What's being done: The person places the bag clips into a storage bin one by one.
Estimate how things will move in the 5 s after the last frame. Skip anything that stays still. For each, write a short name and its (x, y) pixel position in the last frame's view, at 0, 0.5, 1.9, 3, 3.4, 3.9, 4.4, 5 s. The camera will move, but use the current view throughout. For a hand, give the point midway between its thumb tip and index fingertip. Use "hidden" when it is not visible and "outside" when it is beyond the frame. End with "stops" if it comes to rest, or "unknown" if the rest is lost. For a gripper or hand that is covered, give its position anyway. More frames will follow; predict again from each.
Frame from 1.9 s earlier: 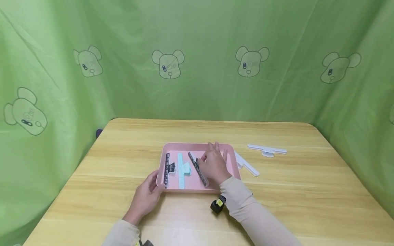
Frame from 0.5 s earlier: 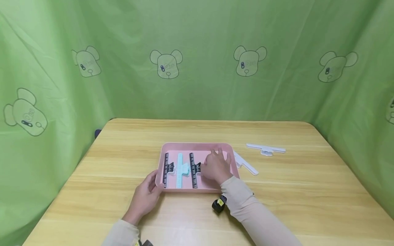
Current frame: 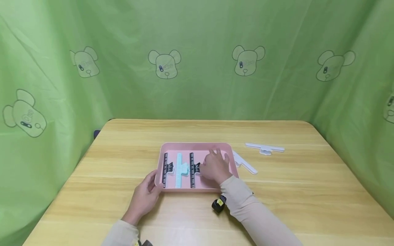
blue and white bag clip: (265, 148) (265, 148) (265, 148) (265, 148) (265, 148) (265, 148) (265, 148) (256, 146)
right hand: (214, 168) (213, 167) (230, 151) (246, 146) (253, 146) (260, 146) (265, 147) (267, 149)

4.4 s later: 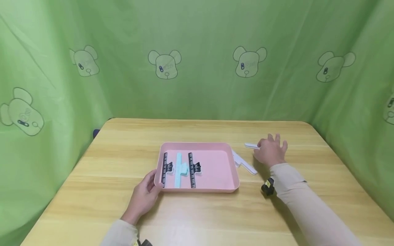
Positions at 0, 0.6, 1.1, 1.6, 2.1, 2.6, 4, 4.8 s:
blue and white bag clip: (258, 147) (258, 146) (259, 147) (260, 149) (260, 151) (259, 150) (259, 155) (254, 152)

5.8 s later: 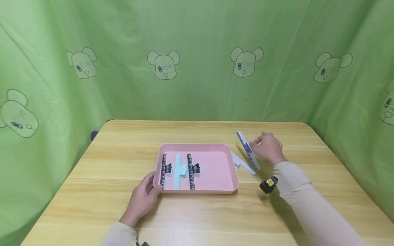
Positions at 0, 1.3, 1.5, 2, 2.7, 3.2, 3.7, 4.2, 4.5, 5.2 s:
blue and white bag clip: (248, 150) (242, 150) (240, 151) (237, 151) (234, 152) (231, 154) (227, 156) (224, 158) (221, 159) (216, 161)

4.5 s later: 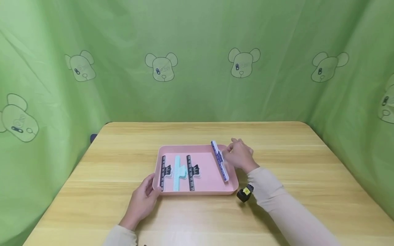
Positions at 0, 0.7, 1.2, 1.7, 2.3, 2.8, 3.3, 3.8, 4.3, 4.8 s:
blue and white bag clip: (220, 160) (216, 162) (213, 163) (210, 165) (207, 168) (206, 169) (208, 170) stops
right hand: (234, 153) (230, 155) (228, 157) (225, 158) (221, 161) (220, 162) (221, 164) (221, 162) (223, 163) (224, 165)

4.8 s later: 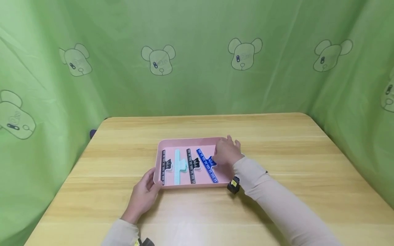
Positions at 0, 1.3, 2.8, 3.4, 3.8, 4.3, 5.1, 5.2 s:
right hand: (224, 158) (223, 160) (223, 148) (234, 144) (243, 147) (245, 156) (257, 151) (258, 150)

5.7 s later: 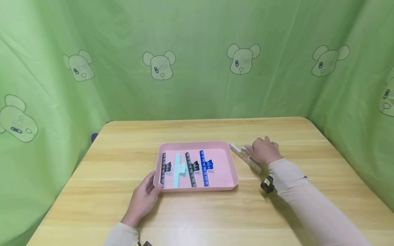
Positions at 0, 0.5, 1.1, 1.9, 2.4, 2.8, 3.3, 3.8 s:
beige and white bag clip: (245, 157) (247, 159) (251, 158) (249, 155) (247, 153) (247, 152) (244, 150) (241, 149)
right hand: (258, 151) (260, 155) (262, 152) (261, 150) (259, 148) (259, 147) (256, 146) (253, 145)

